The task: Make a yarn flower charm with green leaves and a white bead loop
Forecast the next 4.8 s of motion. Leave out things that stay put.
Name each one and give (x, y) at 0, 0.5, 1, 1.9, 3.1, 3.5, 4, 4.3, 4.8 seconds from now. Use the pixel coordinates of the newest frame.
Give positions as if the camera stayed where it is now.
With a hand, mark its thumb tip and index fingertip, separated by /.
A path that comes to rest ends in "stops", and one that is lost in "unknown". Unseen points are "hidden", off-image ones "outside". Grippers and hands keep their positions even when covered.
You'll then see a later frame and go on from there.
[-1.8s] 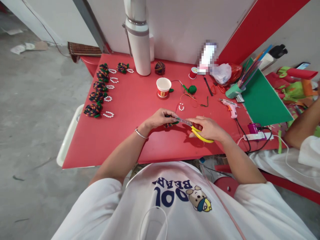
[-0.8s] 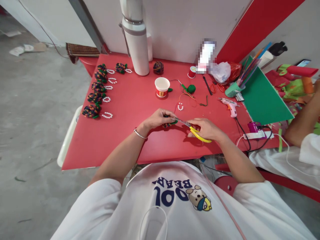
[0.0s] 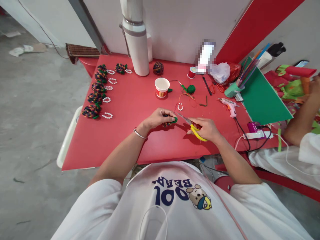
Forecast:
yellow-handled scissors: (193, 127) (217, 126) stops
multicolored yarn flower with leaf: (169, 122) (169, 117) (167, 113) (171, 110) stops
left hand: (178, 120)/(176, 120) (177, 113)/(172, 115) (169, 105)/(169, 107) (177, 116)/(175, 107) (176, 114)/(175, 106) (175, 115)/(176, 104) (175, 113)/(175, 106) (175, 112)/(175, 106) (174, 109)/(174, 105)
right hand: (186, 130)/(187, 119) (220, 125)/(223, 119) (171, 104)/(169, 104) (174, 104)/(171, 104) (174, 105)/(172, 103) (178, 100)/(175, 101) (175, 103)/(173, 104) (175, 102)/(173, 103) (177, 99)/(176, 100)

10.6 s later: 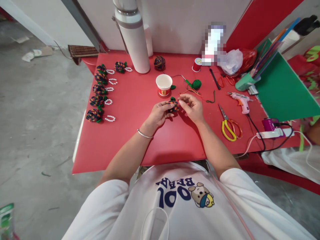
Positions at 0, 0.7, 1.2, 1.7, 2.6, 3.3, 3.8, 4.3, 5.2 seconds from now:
multicolored yarn flower with leaf: (173, 107) (173, 105) (174, 105) (174, 104) (174, 104) (171, 101) (173, 102) (169, 99) (177, 104)
green yarn leaf: (173, 87) (173, 87) (173, 87) (174, 85) (185, 99) (181, 101) (182, 101) (185, 99) (186, 105)
left hand: (176, 104)/(174, 103) (175, 102)/(172, 103) (175, 101)/(173, 104) (174, 100)/(171, 104) (174, 101)/(171, 103) (170, 97)/(171, 97) (170, 100)/(172, 97) (166, 98)/(167, 96) (175, 102)/(172, 102)
right hand: (179, 101)/(178, 97) (178, 105)/(174, 100) (181, 99)/(178, 96) (169, 83)/(171, 83) (184, 99)/(184, 97) (186, 96)/(183, 95) (181, 102)/(182, 99) (187, 98)/(188, 97) (178, 108)/(178, 102)

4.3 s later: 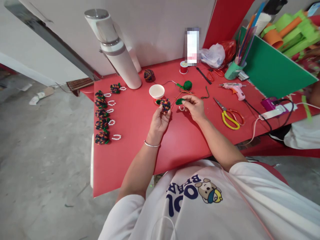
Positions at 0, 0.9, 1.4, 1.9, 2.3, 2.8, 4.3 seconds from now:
multicolored yarn flower with leaf: (165, 105) (174, 108) (174, 108) (175, 109) (172, 108) (167, 110) (172, 109)
green yarn leaf: (179, 101) (182, 107) (181, 101) (180, 103) (179, 103) (182, 108) (178, 105)
left hand: (162, 105)/(163, 103) (171, 106)/(168, 107) (172, 107)/(169, 108) (174, 108)/(170, 109) (171, 107)/(168, 107) (167, 107)/(168, 107) (171, 106)/(168, 107)
right hand: (181, 100)/(182, 99) (176, 111)/(174, 106) (177, 102)/(179, 100) (176, 103)/(179, 105) (179, 100)/(180, 102) (181, 107)/(181, 108) (177, 106)/(178, 107)

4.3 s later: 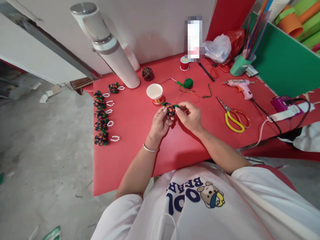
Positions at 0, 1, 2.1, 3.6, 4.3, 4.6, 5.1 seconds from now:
multicolored yarn flower with leaf: (170, 110) (171, 110) (172, 114) (172, 114) (174, 120) stops
green yarn leaf: (177, 107) (178, 104) (171, 107) (167, 107) (165, 107) stops
left hand: (169, 108)/(167, 108) (170, 107)/(167, 108) (173, 109)/(169, 110) (169, 108)/(170, 110) (160, 113)/(164, 111) (162, 113)/(166, 109) (166, 117)/(170, 113)
right hand: (175, 107)/(176, 108) (172, 108)/(175, 100) (172, 109)/(173, 103) (171, 114)/(169, 107) (171, 117)/(170, 113) (178, 104)/(176, 103) (181, 105)/(178, 102)

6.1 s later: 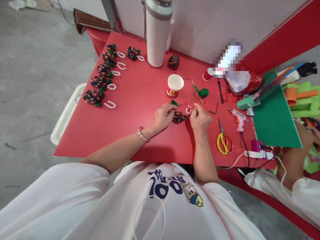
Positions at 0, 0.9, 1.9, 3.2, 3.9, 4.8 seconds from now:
left hand: (172, 111)/(178, 110) (173, 113)/(178, 111) (177, 120)/(180, 113) (174, 120)/(179, 110) (173, 114)/(178, 112) (174, 113)/(177, 109)
right hand: (196, 109)/(194, 103) (188, 111)/(183, 106) (183, 119)/(181, 113) (181, 119)/(180, 113) (191, 115)/(187, 113) (194, 115)/(190, 115)

